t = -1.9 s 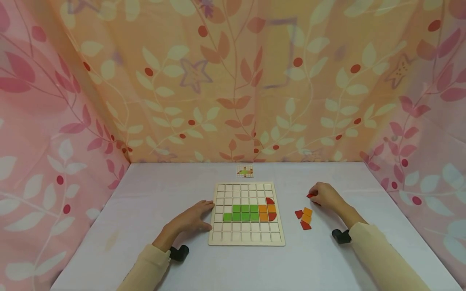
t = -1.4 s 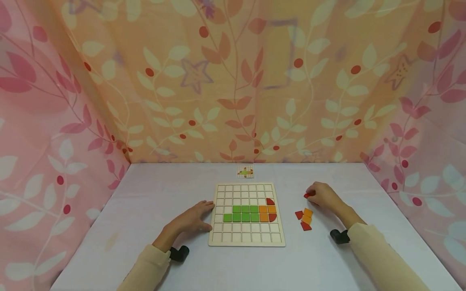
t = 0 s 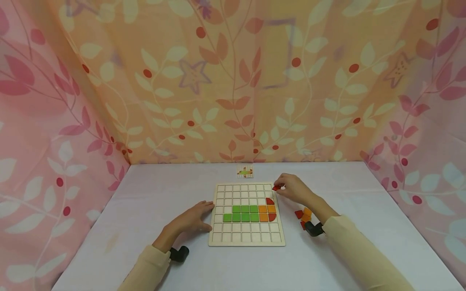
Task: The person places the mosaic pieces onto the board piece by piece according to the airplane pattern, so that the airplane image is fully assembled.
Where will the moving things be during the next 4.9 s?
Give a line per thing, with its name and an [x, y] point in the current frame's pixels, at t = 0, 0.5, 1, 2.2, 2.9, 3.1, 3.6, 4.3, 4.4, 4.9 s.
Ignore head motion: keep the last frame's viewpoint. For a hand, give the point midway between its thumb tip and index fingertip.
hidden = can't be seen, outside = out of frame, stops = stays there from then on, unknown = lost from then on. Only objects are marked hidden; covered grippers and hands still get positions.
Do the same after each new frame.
red quarter-circle mosaic piece: [276, 188] [260, 188] [245, 194] [227, 208] stops
right hand: [274, 190] [258, 192] [243, 198] [224, 212] [226, 212] [226, 213] [235, 206] [273, 199] [279, 198] [303, 196]

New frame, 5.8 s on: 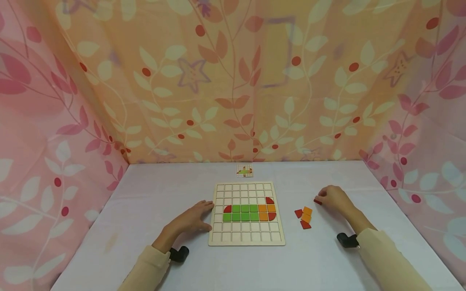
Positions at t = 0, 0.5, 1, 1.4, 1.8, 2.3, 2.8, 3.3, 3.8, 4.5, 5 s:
red quarter-circle mosaic piece: [317, 200] [315, 197] [313, 196] [312, 198] [312, 198] [312, 198] [310, 198] [308, 196] [302, 193] [286, 189] [269, 189]
right hand: [318, 201] [316, 202] [313, 200] [312, 201] [311, 202] [312, 202] [310, 201] [307, 199] [301, 196] [284, 191] [268, 192]

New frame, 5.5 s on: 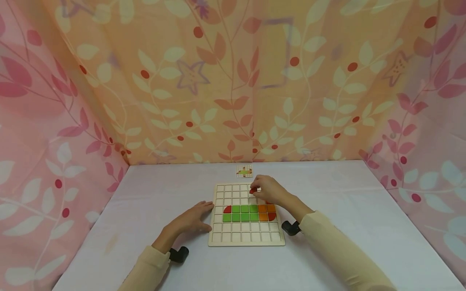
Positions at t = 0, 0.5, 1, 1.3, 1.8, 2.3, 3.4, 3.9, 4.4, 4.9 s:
red quarter-circle mosaic piece: [253, 191] [238, 196] [226, 204] [221, 210] [217, 216] stops
right hand: [250, 195] [236, 201] [224, 207] [219, 212] [214, 219] [214, 221] [219, 214] [238, 196] [262, 191] [284, 197]

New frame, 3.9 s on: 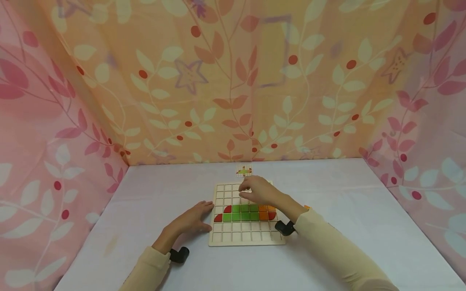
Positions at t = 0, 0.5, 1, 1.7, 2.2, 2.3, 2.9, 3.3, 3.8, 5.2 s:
orange square mosaic piece: [308, 208] [308, 208] [308, 208] [307, 209] [310, 210] [310, 210] [309, 210] [310, 210] [308, 206] [285, 191]
right hand: [238, 196] [262, 190] [284, 196] [304, 211] [308, 214] [309, 215] [310, 214] [309, 214] [306, 208] [283, 192]

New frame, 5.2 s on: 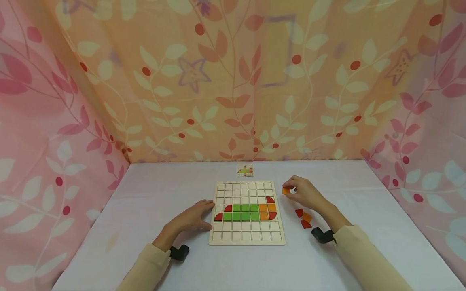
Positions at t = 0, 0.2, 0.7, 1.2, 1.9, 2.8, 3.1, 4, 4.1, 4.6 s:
orange square mosaic piece: [286, 191] [282, 190] [271, 190] [261, 191] [247, 197] stops
right hand: [284, 193] [280, 192] [268, 192] [257, 192] [244, 199] [242, 201] [242, 201] [252, 191] [255, 189] [273, 193]

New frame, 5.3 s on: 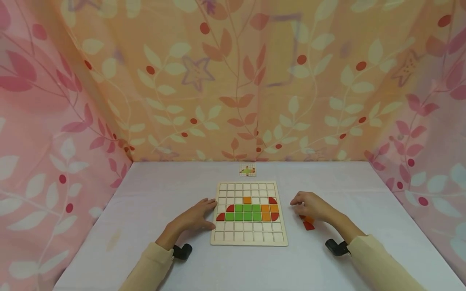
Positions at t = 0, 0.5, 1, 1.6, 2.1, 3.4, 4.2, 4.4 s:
right hand: [292, 210] [299, 217] stops

